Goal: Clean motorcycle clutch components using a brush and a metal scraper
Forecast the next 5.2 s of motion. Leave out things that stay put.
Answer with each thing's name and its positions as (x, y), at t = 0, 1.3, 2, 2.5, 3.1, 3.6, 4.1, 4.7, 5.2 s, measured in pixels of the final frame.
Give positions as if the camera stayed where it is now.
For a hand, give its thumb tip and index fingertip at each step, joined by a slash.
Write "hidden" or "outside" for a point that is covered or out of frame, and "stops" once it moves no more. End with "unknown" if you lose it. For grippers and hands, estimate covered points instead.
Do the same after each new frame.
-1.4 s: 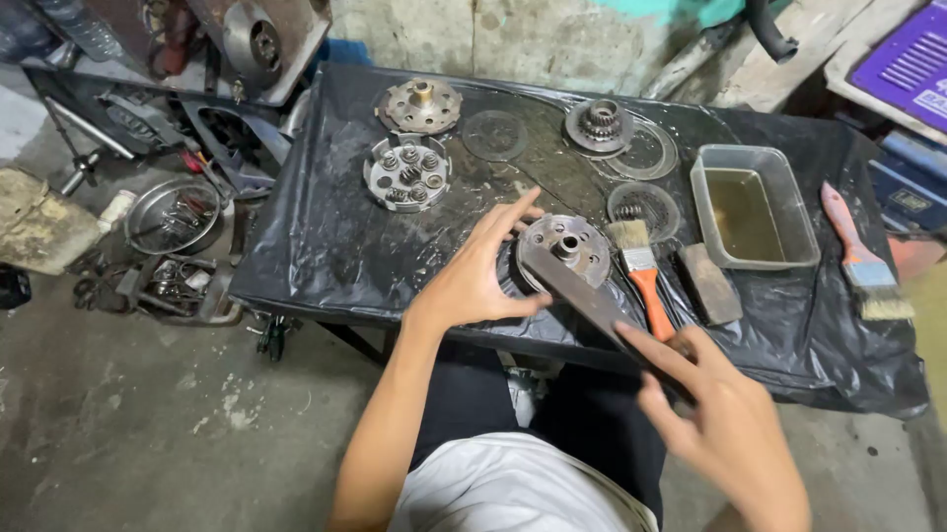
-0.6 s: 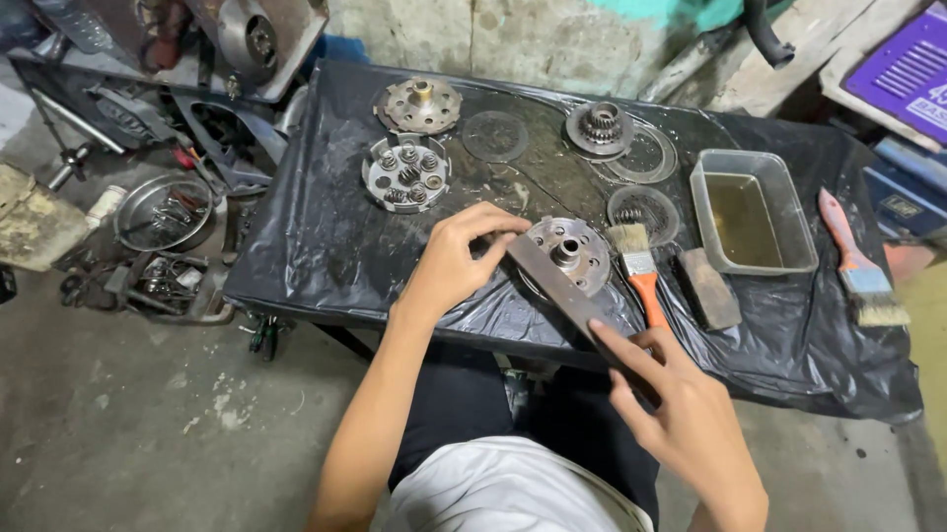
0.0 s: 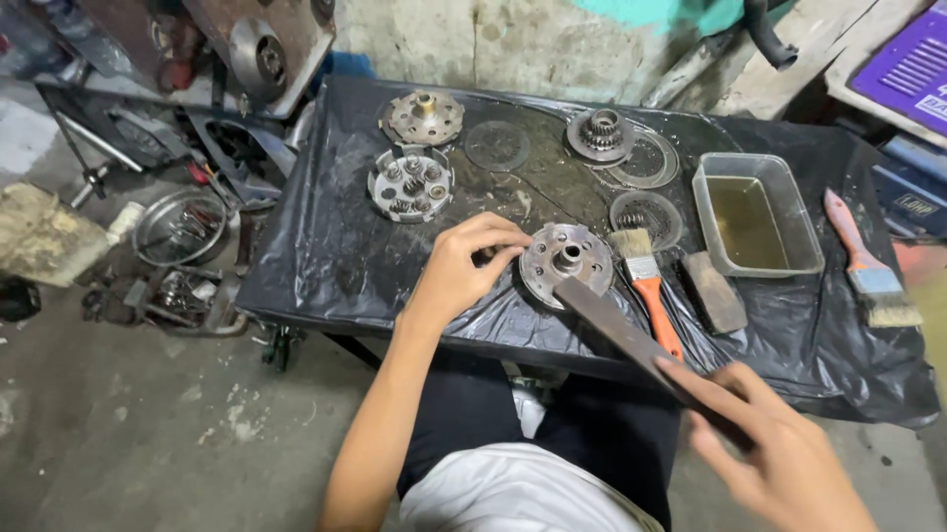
long flat metal file (scraper): (651, 362) (653, 320) (638, 311) (629, 301) (632, 304) (635, 313) (641, 304) stops
right hand: (690, 426)/(663, 359) (698, 369)/(670, 323) (681, 356)/(658, 312) (663, 363)/(645, 311) (670, 368)/(649, 315) (680, 378)/(655, 325) (677, 367)/(659, 312) (677, 361)/(660, 309) (681, 357)/(663, 307)

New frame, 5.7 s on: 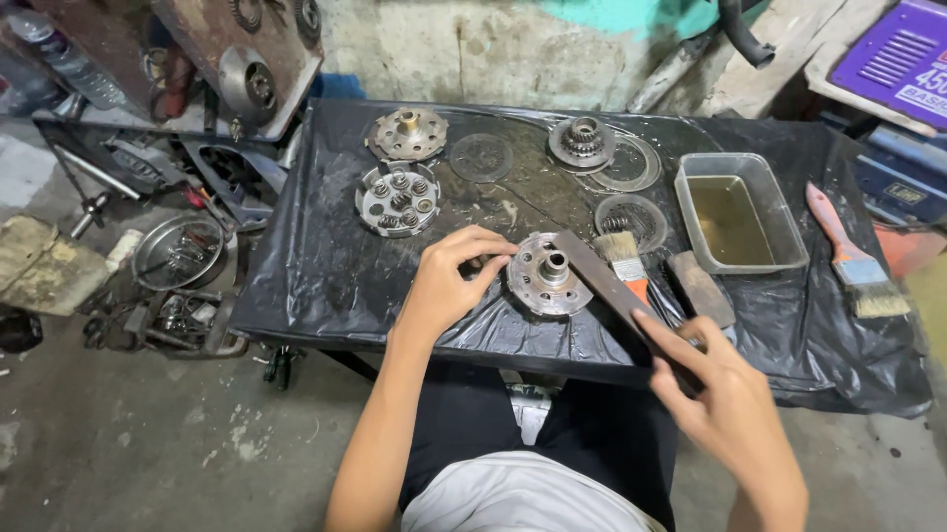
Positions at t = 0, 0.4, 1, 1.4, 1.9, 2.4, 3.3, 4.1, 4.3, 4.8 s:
long flat metal file (scraper): (627, 310) (621, 307) (616, 301) (624, 309) (644, 321) (646, 326) (648, 331) (627, 314) (647, 329) (662, 370)
right hand: (658, 367)/(641, 315) (653, 371)/(636, 316) (646, 361)/(629, 309) (655, 368)/(637, 315) (675, 384)/(651, 324) (678, 388)/(654, 328) (679, 397)/(656, 334) (653, 377)/(633, 319) (677, 395)/(656, 332) (710, 432)/(672, 369)

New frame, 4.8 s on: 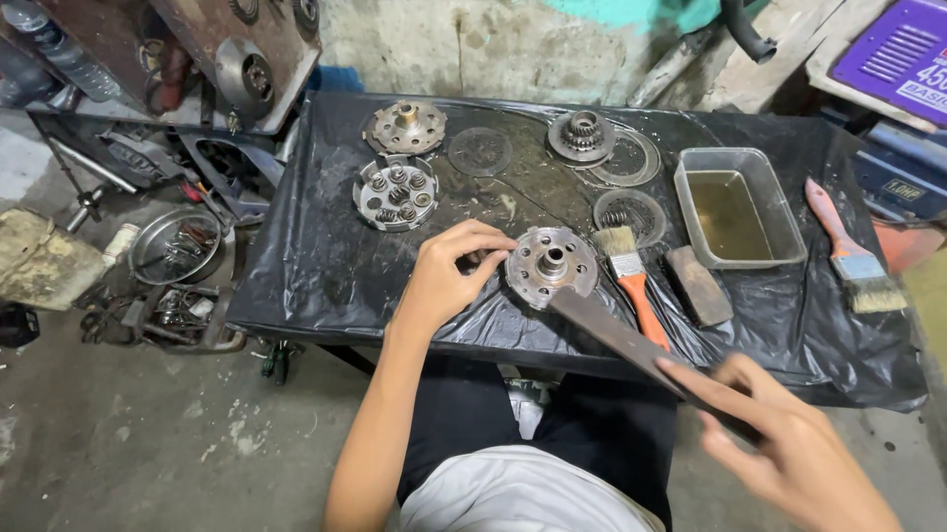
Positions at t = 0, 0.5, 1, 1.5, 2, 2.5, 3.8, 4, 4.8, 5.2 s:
long flat metal file (scraper): (656, 364) (629, 345) (619, 341) (590, 329) (566, 321) (559, 325) (553, 326) (545, 329) (553, 335) (549, 319)
left hand: (505, 252)/(516, 249) (503, 252)/(516, 247) (504, 252)/(516, 249) (503, 252)/(513, 241) (486, 249)/(503, 206) (480, 255)/(501, 212) (501, 254)/(506, 250) (501, 255)/(504, 254) (502, 254)/(504, 254) (502, 254)/(506, 247)
right hand: (703, 425)/(666, 362) (672, 401)/(639, 342) (660, 397)/(630, 341) (622, 386)/(598, 329) (587, 385)/(574, 322) (588, 394)/(573, 330) (558, 395)/(559, 333) (545, 401)/(551, 335) (556, 403)/(561, 336) (551, 385)/(559, 323)

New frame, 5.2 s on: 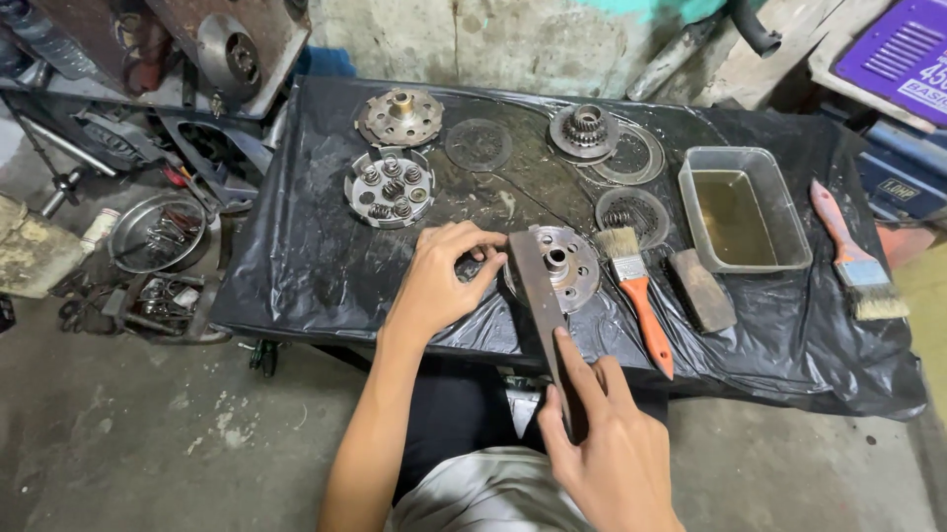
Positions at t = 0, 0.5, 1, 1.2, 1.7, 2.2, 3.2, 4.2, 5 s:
long flat metal file (scraper): (550, 328) (543, 320) (545, 324) (548, 327) (547, 322) (555, 332) (561, 339) (567, 338) (617, 309)
right hand: (551, 397)/(560, 333) (543, 387)/(553, 321) (543, 394)/(555, 327) (548, 396)/(557, 330) (545, 391)/(556, 324) (555, 402)/(563, 330) (569, 408)/(571, 339) (580, 408)/(580, 336) (636, 369)/(629, 306)

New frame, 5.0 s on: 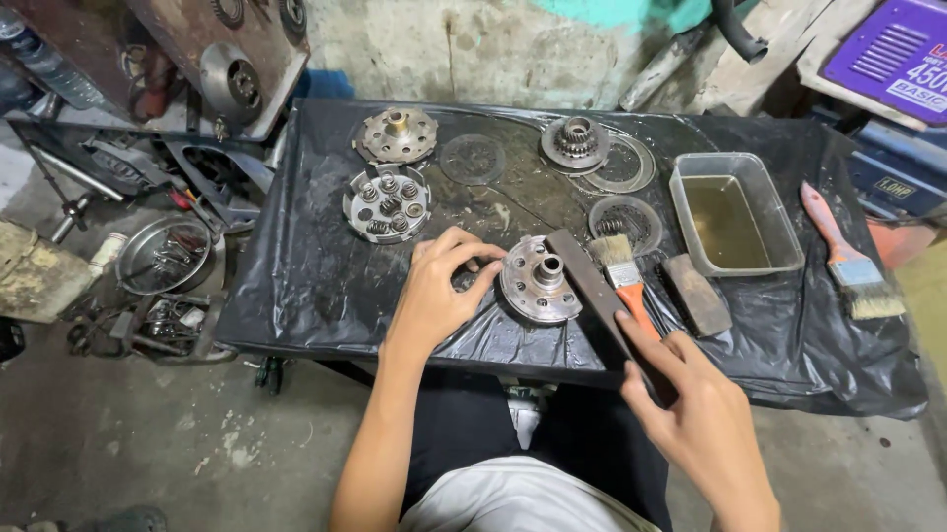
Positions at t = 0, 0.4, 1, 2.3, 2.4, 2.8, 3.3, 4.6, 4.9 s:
long flat metal file (scraper): (611, 315) (610, 311) (618, 316) (611, 245) (613, 245) (611, 247) (598, 244) stops
right hand: (631, 374)/(622, 312) (632, 378)/(623, 320) (641, 377)/(625, 317) (681, 271)/(627, 244) (681, 275)/(630, 244) (676, 280)/(627, 245) (661, 273)/(610, 244) (672, 284)/(619, 253) (664, 281)/(615, 252)

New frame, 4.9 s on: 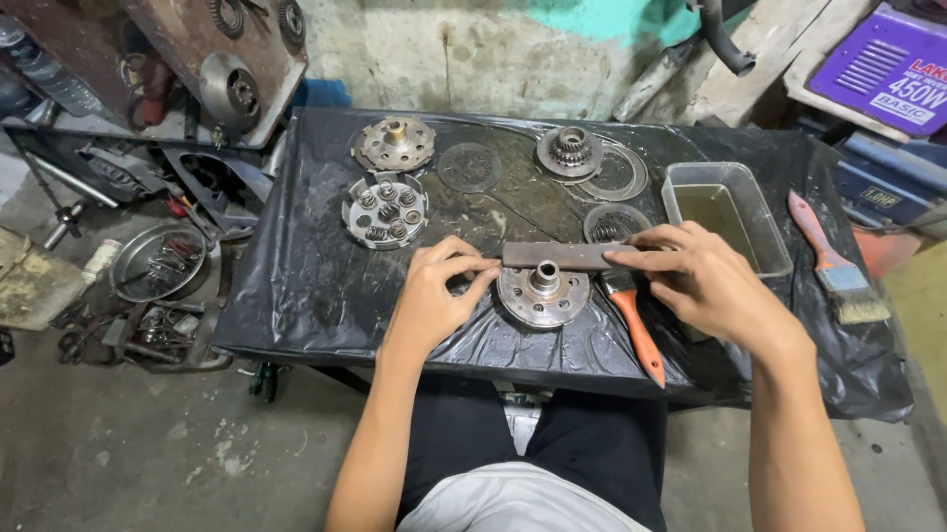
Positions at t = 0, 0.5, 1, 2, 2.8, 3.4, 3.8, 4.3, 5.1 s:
long flat metal file (scraper): (593, 256) (605, 251) (599, 255) (637, 325) (631, 333) (605, 319) (602, 318) (596, 314) (611, 319)
right hand: (656, 287)/(608, 258) (677, 275)/(620, 247) (673, 277)/(612, 253) (685, 387)/(647, 327) (668, 398)/(638, 331) (637, 379)/(614, 324) (631, 380)/(611, 322) (624, 374)/(606, 317) (643, 376)/(619, 318)

